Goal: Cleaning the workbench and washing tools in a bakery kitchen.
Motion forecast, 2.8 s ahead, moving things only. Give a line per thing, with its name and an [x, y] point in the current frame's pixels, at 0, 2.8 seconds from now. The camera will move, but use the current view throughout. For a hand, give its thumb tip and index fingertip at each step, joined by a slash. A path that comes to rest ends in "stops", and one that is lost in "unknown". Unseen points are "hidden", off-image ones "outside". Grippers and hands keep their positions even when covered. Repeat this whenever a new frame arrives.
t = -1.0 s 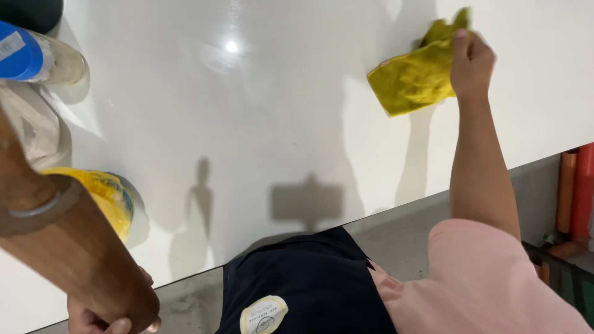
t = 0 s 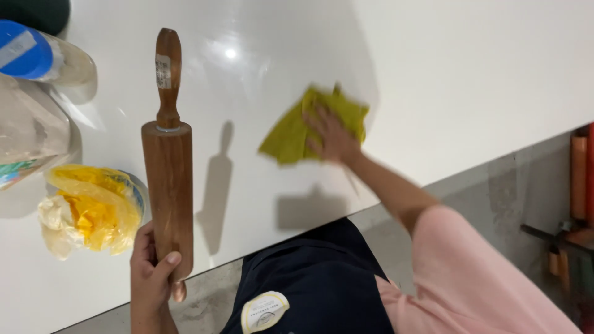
yellow cleaning cloth: [311, 128] [269, 278]
wooden rolling pin: [170, 186] outside
left hand: [176, 253]/[163, 222] outside
right hand: [308, 143]/[305, 114] [292, 262]/[260, 263]

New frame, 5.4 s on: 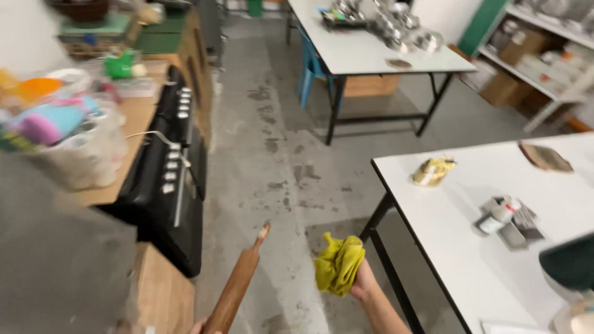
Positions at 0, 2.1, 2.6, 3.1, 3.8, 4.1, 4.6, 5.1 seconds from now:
yellow cleaning cloth: [339, 265] [296, 18] [301, 6] outside outside outside outside outside
wooden rolling pin: [236, 288] hidden hidden [237, 5] outside outside outside outside
right hand: [351, 244]/[332, 245] [297, 14]/[294, 18] [298, 4]/[297, 9] outside outside outside outside outside

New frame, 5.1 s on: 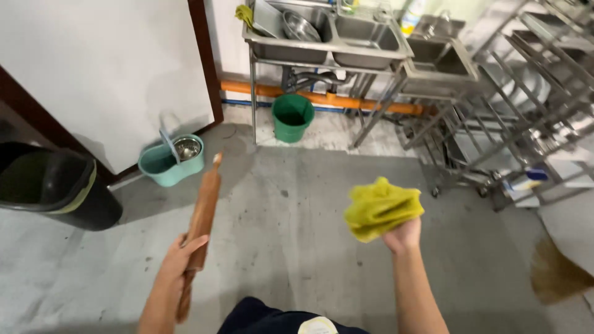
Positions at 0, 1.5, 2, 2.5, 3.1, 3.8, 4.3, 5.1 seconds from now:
yellow cleaning cloth: [381, 209] outside outside [295, 21] [299, 6] [298, 11] [292, 1] [295, 12]
wooden rolling pin: [201, 221] [276, 27] [279, 30] stops
left hand: [206, 235]/[196, 232] [271, 29]/[275, 23] [301, 9]/[299, 16] [308, 15]/[308, 25] [303, 3]/[304, 1] [303, 3]/[304, 8] [287, 13]/[289, 13] [296, 8]/[299, 15]
right hand: [417, 194]/[391, 185] outside outside outside outside outside outside outside

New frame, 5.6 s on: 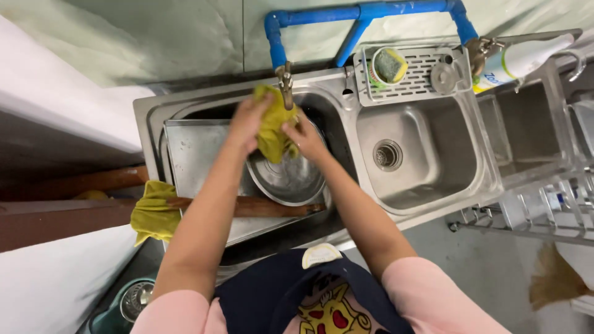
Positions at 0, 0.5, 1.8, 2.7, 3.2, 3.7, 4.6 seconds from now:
yellow cleaning cloth: [275, 125] [294, 146] [304, 117] [226, 123] [246, 115] [298, 146] [273, 135]
left hand: [273, 101]/[279, 102] [274, 118]/[278, 124] [287, 127]/[287, 114] [239, 106]/[241, 93] [245, 96]/[242, 93] [278, 137]/[298, 120] [285, 144]/[282, 134]
right hand: [284, 125]/[285, 111] [261, 115]/[264, 133] [339, 97]/[325, 97] [213, 143]/[215, 136] [247, 131]/[251, 116] [285, 149]/[281, 146] [274, 126]/[274, 124]

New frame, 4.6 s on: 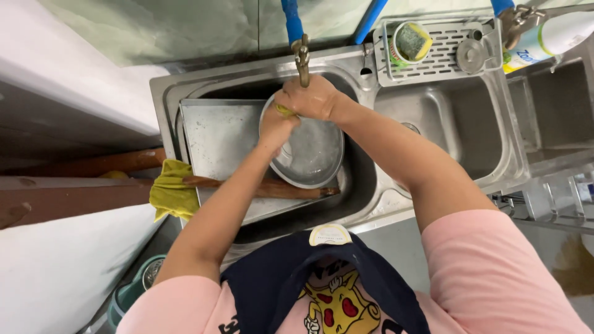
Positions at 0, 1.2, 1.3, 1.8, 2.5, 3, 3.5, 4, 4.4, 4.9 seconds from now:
yellow cleaning cloth: [286, 110] [312, 106] [311, 105] [299, 108] [305, 112] [300, 118] [270, 122] [262, 134] [306, 109] [281, 100]
left hand: [297, 120]/[294, 109] [269, 93]/[282, 96] [291, 101]/[291, 102] [287, 93]/[287, 98] [265, 86]/[277, 91] [262, 98]/[268, 115] [214, 122]/[223, 95] [288, 122]/[283, 111] [293, 102]/[296, 82] [262, 122]/[264, 93]
right hand: [287, 101]/[287, 99] [338, 95]/[339, 74] [333, 99]/[326, 67] [342, 87]/[340, 70] [264, 87]/[266, 100] [267, 92]/[268, 106] [318, 70]/[316, 74] [283, 106]/[280, 106] [339, 121]/[344, 108] [294, 104]/[288, 77]

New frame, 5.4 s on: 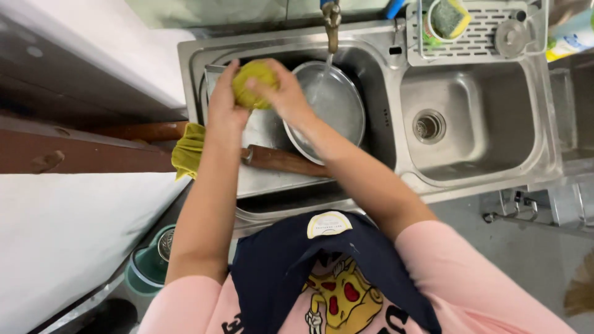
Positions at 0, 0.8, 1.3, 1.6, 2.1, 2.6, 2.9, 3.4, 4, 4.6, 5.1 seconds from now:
yellow cleaning cloth: [254, 84] [265, 112] [291, 76] [309, 89] [312, 80] [324, 27] [333, 15] outside [309, 29] [318, 28] [321, 31]
yellow and green sponge: [449, 18] [449, 18] [449, 18] [449, 18] [451, 12] [345, 63] [327, 77] [356, 85] [373, 94] [471, 4] [434, 30]
left hand: [236, 64]/[243, 67] [304, 134]/[307, 128] [278, 99]/[282, 86] [298, 107]/[291, 79] [319, 73]/[299, 63] [340, 42]/outside [337, 36]/outside [329, 20]/[332, 25] [326, 28]/[330, 7] [341, 24]/[329, 3] [335, 31]/[334, 10]
right hand: [242, 98]/[244, 74] [233, 112]/[248, 113] [301, 47]/[290, 66] [335, 46]/[325, 46] [455, 14]/[470, 4] [353, 57]/[331, 55] [334, 69]/[314, 66] [366, 66]/[343, 68] [374, 76]/[360, 77] [463, 8]/outside [437, 31]/[435, 20]

